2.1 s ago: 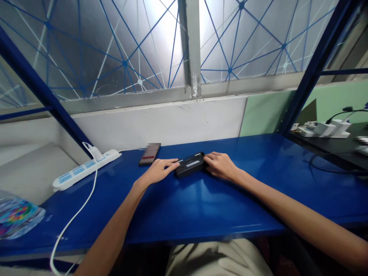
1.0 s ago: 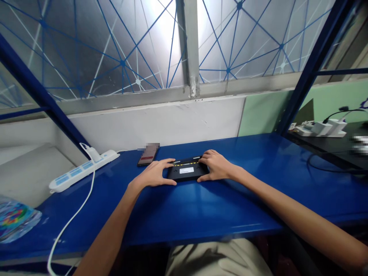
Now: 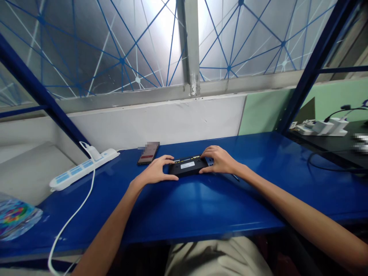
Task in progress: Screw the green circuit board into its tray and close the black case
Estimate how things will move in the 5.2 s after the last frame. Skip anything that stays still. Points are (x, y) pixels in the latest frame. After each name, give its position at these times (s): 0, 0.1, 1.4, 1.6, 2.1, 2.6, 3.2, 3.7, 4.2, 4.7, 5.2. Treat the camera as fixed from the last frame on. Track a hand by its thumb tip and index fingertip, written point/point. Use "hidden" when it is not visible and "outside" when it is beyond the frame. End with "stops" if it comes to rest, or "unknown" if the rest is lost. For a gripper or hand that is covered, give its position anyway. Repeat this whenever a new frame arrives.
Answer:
black and yellow screwdriver: hidden hidden hidden hidden (229, 171) (229, 171) (229, 171) (229, 171) (229, 171) (229, 171) (223, 163)
left hand: (179, 179)/(177, 165) (178, 179)/(177, 165) (177, 180)/(177, 164) (173, 180)/(175, 164) (172, 179)/(173, 164) (173, 178)/(174, 164) (173, 179)/(172, 165) (173, 179)/(172, 165) (173, 178)/(172, 164) (173, 176)/(174, 158) (177, 178)/(178, 162)
right hand: (200, 174)/(200, 160) (199, 174)/(200, 160) (200, 176)/(199, 162) (202, 175)/(200, 158) (201, 175)/(201, 160) (201, 175)/(201, 160) (202, 176)/(202, 160) (201, 176)/(202, 161) (201, 176)/(203, 161) (201, 175)/(200, 159) (213, 152)/(218, 150)

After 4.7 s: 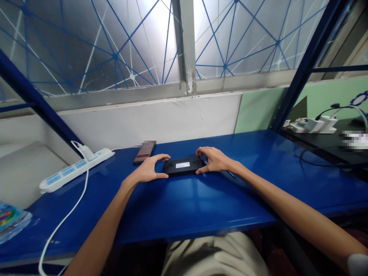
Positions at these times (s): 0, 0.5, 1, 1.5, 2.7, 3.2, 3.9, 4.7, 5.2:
black and yellow screwdriver: (225, 169) (219, 161) (219, 156) (216, 140) (208, 141) (208, 141) (215, 138) stops
left hand: (169, 175)/(170, 157) (174, 177)/(175, 160) (192, 176)/(187, 156) (200, 176)/(196, 159) (199, 164)/(198, 165) (197, 163)/(197, 164) (200, 178)/(198, 156) (198, 169)/(194, 147) (198, 169)/(194, 147)
right hand: (197, 173)/(197, 157) (209, 150)/(214, 149) (211, 148)/(215, 151) (218, 130)/(217, 132) (213, 130)/(211, 132) (214, 131)/(212, 131) (219, 131)/(221, 122) (221, 129)/(226, 121) (219, 130)/(225, 123)

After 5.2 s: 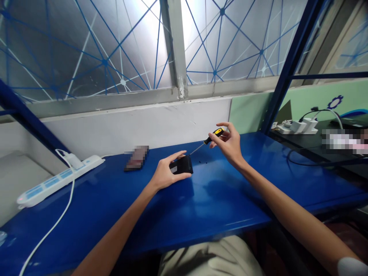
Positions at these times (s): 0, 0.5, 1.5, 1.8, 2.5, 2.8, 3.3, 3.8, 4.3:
right hand: (210, 135)/(216, 127) (208, 137)/(212, 129) (208, 138)/(210, 129) (208, 138)/(211, 131) (208, 138)/(212, 131) (208, 139)/(214, 131) (209, 138)/(212, 131) (209, 138)/(211, 130) (207, 143)/(211, 130)

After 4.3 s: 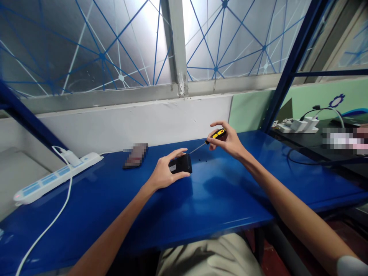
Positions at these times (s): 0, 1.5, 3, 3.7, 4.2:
black case with white label: (177, 166) (171, 175) stops
left hand: (190, 174)/(188, 151) (191, 166)/(190, 165) (187, 162)/(190, 163) (186, 162)/(187, 165) (185, 163)/(186, 164)
right hand: (207, 141)/(211, 127) (205, 137)/(208, 134) stops

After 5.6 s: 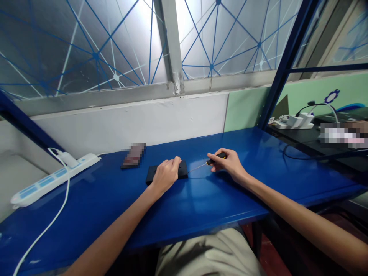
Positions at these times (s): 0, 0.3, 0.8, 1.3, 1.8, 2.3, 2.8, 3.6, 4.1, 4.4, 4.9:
right hand: (208, 155)/(215, 159) (209, 159)/(214, 159) (214, 161)/(216, 159) (216, 170)/(216, 164) (214, 170)/(216, 164) (214, 167)/(216, 164) (214, 168)/(218, 167) (212, 170)/(216, 165) (212, 172)/(213, 166) (212, 165)/(216, 170) (211, 164)/(214, 169)

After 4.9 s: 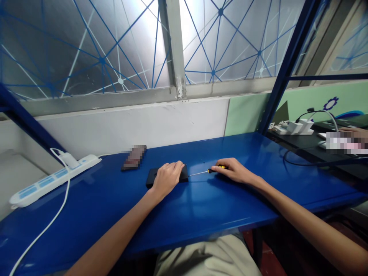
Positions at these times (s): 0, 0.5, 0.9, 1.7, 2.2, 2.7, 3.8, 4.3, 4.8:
black and yellow screwdriver: (210, 171) (210, 171) (209, 171) (209, 165) (209, 164) (210, 165) stops
left hand: (184, 167)/(180, 170) (183, 167)/(180, 170) (183, 167)/(180, 170) (188, 169)/(188, 169) (188, 169)/(188, 170) (188, 171)/(189, 170) (178, 177)/(177, 159) (154, 170)/(172, 161) (160, 179)/(174, 166)
right hand: (212, 168)/(215, 173) (212, 170)/(215, 173) (213, 173)/(217, 170) (212, 167)/(217, 167) (212, 165)/(217, 166) (213, 165)/(217, 167) (217, 164)/(221, 165) stops

